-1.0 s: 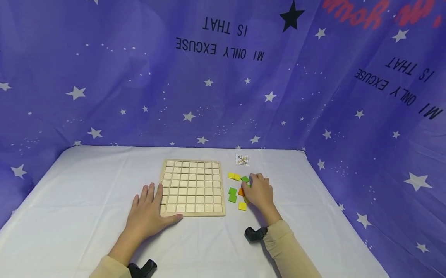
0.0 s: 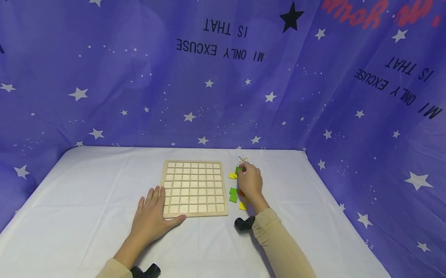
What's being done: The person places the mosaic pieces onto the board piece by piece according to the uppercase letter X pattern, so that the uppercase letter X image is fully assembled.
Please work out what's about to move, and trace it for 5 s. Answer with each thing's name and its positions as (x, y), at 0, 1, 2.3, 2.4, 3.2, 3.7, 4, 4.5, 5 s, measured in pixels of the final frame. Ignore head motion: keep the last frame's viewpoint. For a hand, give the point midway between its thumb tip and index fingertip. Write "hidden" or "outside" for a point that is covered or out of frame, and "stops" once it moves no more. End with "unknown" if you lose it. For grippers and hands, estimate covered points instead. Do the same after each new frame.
green square mosaic tile: (238, 170) (182, 168) (178, 171) stops
green square mosaic tile: hidden (249, 186) (249, 186) (249, 186) (248, 186) (247, 186) (248, 184) (221, 175) (187, 176)
right hand: (237, 170) (181, 168) (178, 173) (180, 172) (238, 175) (247, 185) (247, 185) (218, 175) (184, 175)

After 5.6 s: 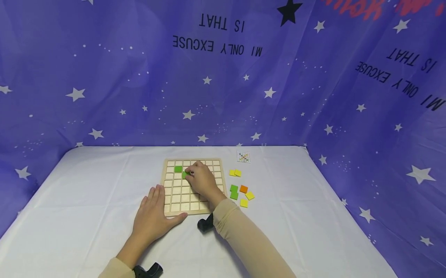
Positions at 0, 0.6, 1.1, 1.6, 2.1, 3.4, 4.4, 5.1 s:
orange square mosaic tile: (243, 188) (243, 188) (243, 188) (244, 188) (232, 178) (194, 181) stops
right hand: (183, 174) (190, 180) (221, 181) (241, 189) (229, 180) (191, 181) (201, 182) (230, 188)

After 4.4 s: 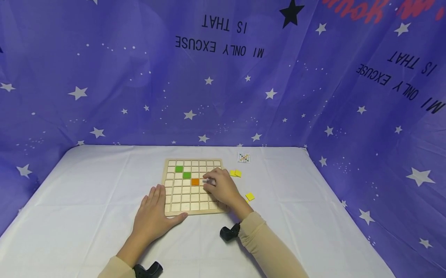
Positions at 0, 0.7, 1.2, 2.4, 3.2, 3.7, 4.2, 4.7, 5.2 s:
green square mosaic tile: hidden (232, 188) (223, 184) (203, 189) stops
green square mosaic tile: (234, 196) (234, 196) (234, 196) (234, 196) (234, 196) (236, 193) (220, 190) (213, 192) (213, 195)
right hand: (201, 182) (230, 188) (221, 185) (201, 191) (233, 189) (231, 194) (215, 192) (208, 195) (208, 197)

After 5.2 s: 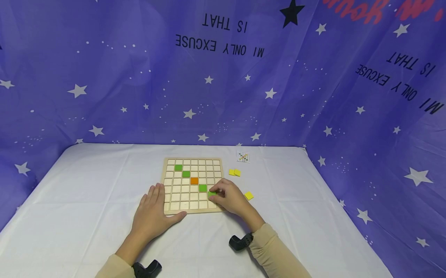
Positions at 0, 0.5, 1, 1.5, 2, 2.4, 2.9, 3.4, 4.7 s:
yellow square mosaic tile: (237, 173) (237, 173) (237, 173) (237, 173) (237, 175) (226, 167) (212, 165) stops
right hand: (207, 196) (207, 198) (220, 182) (234, 174) (234, 175) (222, 168) (208, 165) (206, 167) (226, 172)

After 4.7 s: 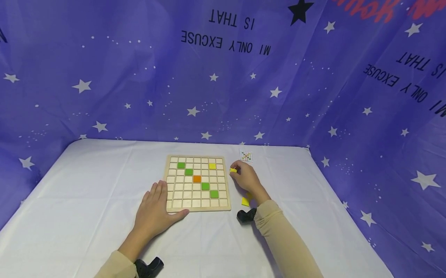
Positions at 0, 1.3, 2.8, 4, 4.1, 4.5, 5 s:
yellow square mosaic tile: (233, 171) (205, 170) stops
yellow square mosaic tile: (253, 194) (253, 194) (251, 196) (194, 182) (192, 182) (188, 184) (187, 185)
right hand: (229, 171) (201, 173) (249, 198) (191, 184) (188, 184) (184, 186) (184, 187)

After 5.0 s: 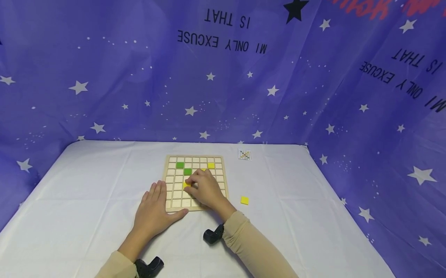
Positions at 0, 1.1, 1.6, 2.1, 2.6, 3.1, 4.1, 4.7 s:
yellow square mosaic tile: (245, 201) hidden (245, 198) (237, 193) (197, 191) (177, 190) (177, 190) hidden
right hand: (183, 187) (228, 192) (242, 200) (232, 196) (192, 194) (172, 192) (173, 192) unknown

